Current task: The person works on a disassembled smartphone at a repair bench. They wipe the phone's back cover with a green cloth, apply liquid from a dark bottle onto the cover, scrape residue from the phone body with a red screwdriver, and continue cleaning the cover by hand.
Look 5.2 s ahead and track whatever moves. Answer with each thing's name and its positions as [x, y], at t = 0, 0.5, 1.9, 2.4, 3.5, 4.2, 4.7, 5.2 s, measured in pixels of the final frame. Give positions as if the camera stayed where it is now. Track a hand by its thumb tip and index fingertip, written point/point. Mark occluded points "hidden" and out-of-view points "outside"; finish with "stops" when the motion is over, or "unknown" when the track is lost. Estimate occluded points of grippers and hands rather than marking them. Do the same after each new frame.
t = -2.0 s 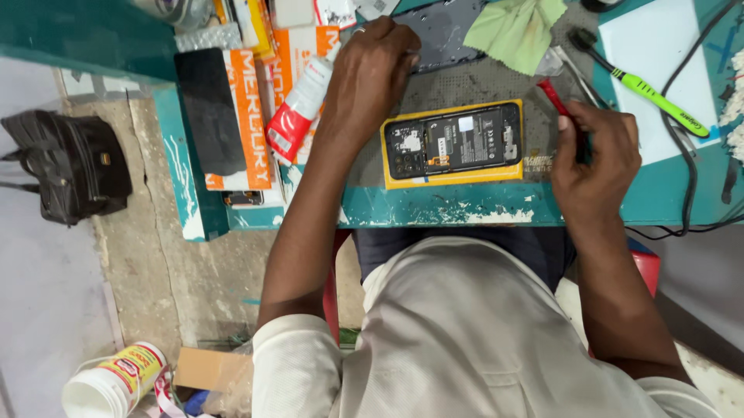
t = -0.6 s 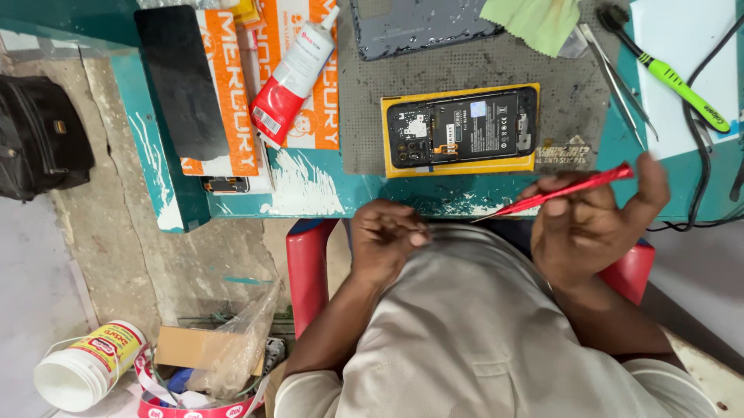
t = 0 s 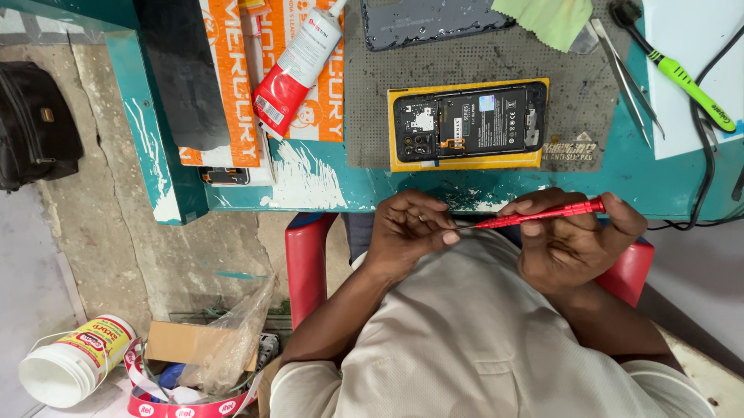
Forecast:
red precision screwdriver: [537, 215] [500, 196] [465, 155] [443, 152] [452, 152] [446, 153] [484, 146] [597, 140]
left hand: [451, 237]/[441, 209] [449, 208]/[431, 178] [438, 171]/[407, 132] [428, 170]/[434, 141] [420, 183]/[436, 141] [419, 183]/[433, 144] [409, 138]/[430, 111] [414, 8]/[415, 6]
right hand: [529, 217]/[604, 196] [488, 211]/[542, 174] [454, 164]/[471, 146] [448, 167]/[456, 148] [447, 166]/[461, 146] [447, 172]/[458, 153] [473, 160]/[500, 141] [573, 142]/[659, 144]

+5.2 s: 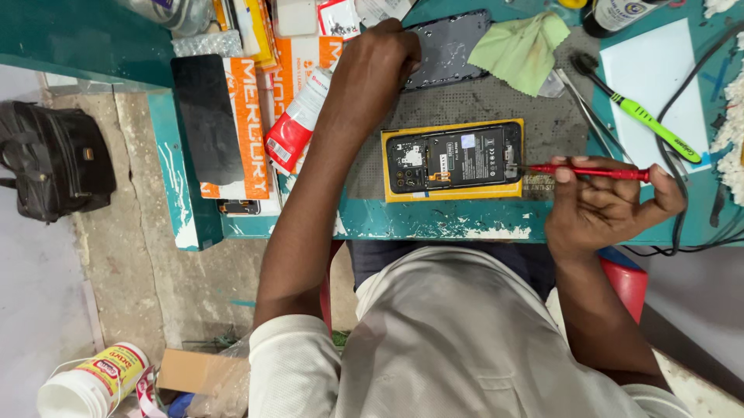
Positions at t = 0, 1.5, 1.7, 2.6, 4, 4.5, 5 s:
red precision screwdriver: [585, 171] [544, 234] [536, 227] [446, 148] [436, 149] [433, 148] [439, 136]
left hand: [408, 59]/[409, 57] [453, 243]/[441, 225] [455, 240]/[442, 221] [427, 163]/[409, 122] [442, 59]/[429, 49] unknown
right hand: [563, 173]/[643, 174] [516, 235]/[594, 217] [515, 233]/[594, 215] [447, 157]/[462, 142] [427, 160]/[438, 144] [428, 160]/[437, 137] [440, 148]/[455, 122]

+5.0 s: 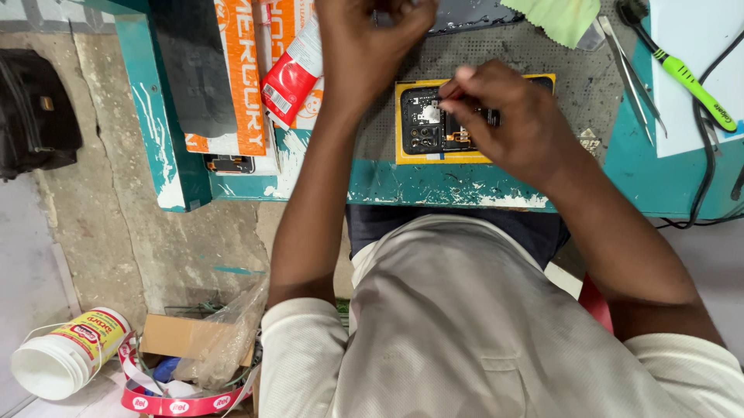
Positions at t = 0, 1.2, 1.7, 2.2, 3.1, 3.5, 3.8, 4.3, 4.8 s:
red precision screwdriver: [456, 93] [520, 92] [454, 95] [454, 93] [451, 88] [455, 88] [456, 91] [551, 47] [549, 133]
opened black smartphone: [459, 123] [459, 123] [459, 123] [459, 123] [459, 123] [459, 123] [459, 123] [479, 118] [481, 118]
flat yellow box: [465, 158] [465, 158] [465, 158] [465, 158] [465, 158] [465, 158] [465, 158] [481, 156] [491, 157]
left hand: [422, 12]/[407, 5] [452, 123]/[412, 65] [439, 116]/[414, 59] [431, 123]/[410, 65] [448, 154]/[393, 90] [447, 155]/[393, 91] [448, 155]/[393, 91] [462, 164]/[427, 94] [473, 175]/[502, 107]
right hand: [454, 107]/[478, 76] [497, 118]/[584, 65] [449, 104]/[469, 84] [450, 104]/[466, 78] [443, 104]/[466, 73] [445, 103]/[464, 71] [446, 105]/[463, 67] [503, 80]/[544, 52] [512, 169]/[533, 126]

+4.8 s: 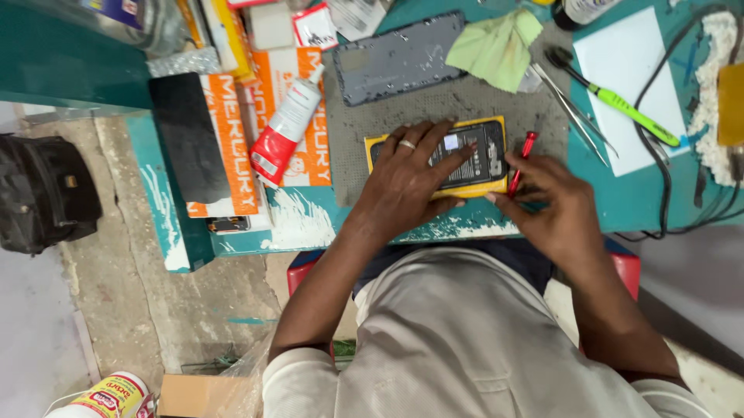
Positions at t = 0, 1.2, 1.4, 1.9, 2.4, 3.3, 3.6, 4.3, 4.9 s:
red precision screwdriver: [522, 160] [512, 45] [525, 50] [659, 88] [654, 116] [549, 227] [544, 230] [539, 237] [525, 177]
opened black smartphone: [448, 158] [414, 160] stops
flat yellow box: [463, 192] [421, 194] stops
light green cloth: [496, 48] [484, 46] [489, 47] [621, 72] [613, 78] stops
left hand: [458, 206]/[472, 144] [439, 65]/[428, 58] [438, 58]/[429, 58] [407, 97]/[397, 92] [397, 204]/[369, 194] [465, 253]/[444, 225] [469, 252]/[450, 229] [475, 252]/[458, 229] [471, 180]/[461, 155]
right hand: [493, 197]/[506, 156] [494, 78]/[503, 51] [516, 60]/[513, 46] [627, 107]/[634, 92] [616, 146]/[645, 111] [516, 233]/[613, 211] [513, 240]/[603, 217] [510, 248]/[583, 223] [506, 184]/[552, 160]

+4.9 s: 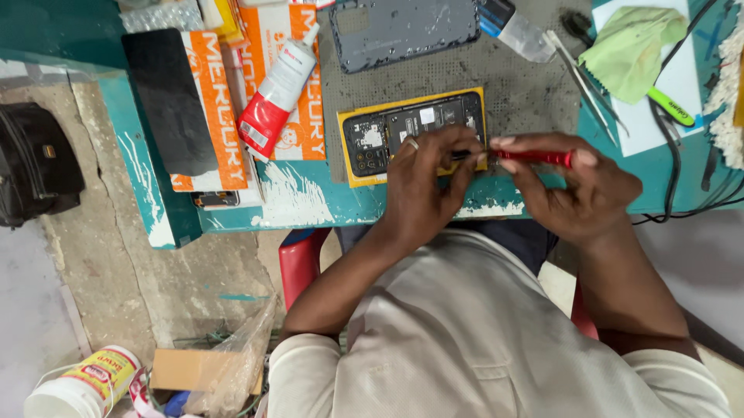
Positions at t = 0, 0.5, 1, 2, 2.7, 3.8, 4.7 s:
red precision screwdriver: [530, 156] [496, 112] [495, 107] [499, 108] [493, 111] [496, 113] [539, 98]
left hand: [472, 158]/[464, 131] [454, 147]/[449, 97] [458, 147]/[445, 94] [464, 150]/[439, 87] [466, 150]/[444, 87] [496, 219]/[480, 151] [494, 218]/[479, 152]
right hand: [509, 163]/[561, 137] [486, 124]/[518, 97] [486, 124]/[520, 94] [488, 127]/[522, 95] [486, 126]/[512, 103] [480, 128]/[505, 102] [515, 114]/[580, 84]

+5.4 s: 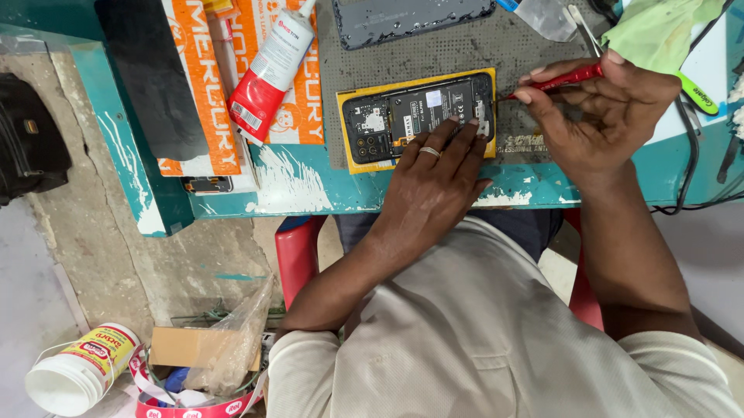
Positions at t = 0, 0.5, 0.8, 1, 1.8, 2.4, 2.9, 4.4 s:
red precision screwdriver: [558, 81] [563, 86] [561, 88] [561, 88] [592, 71] [484, 77] [478, 72] [572, 200]
opened black smartphone: [417, 118] [417, 118] [417, 118] [417, 118] [417, 118] [419, 119] [445, 111] [476, 101]
flat yellow box: [379, 165] [379, 165] [379, 165] [379, 165] [379, 165] [420, 161] [435, 153] [470, 144]
left hand: [485, 181]/[481, 137] [483, 116]/[492, 84] [486, 114]/[495, 77] [486, 113]/[494, 77] [470, 105]/[483, 85] [439, 199]/[427, 199] [430, 200]/[415, 196] [474, 222]/[458, 203]
right hand: [528, 93]/[606, 65] [529, 98]/[615, 72] [528, 99]/[615, 72] [528, 101]/[617, 74] [563, 82]/[666, 52] [493, 104]/[472, 87] [464, 154]/[465, 73] [555, 199]/[643, 178]

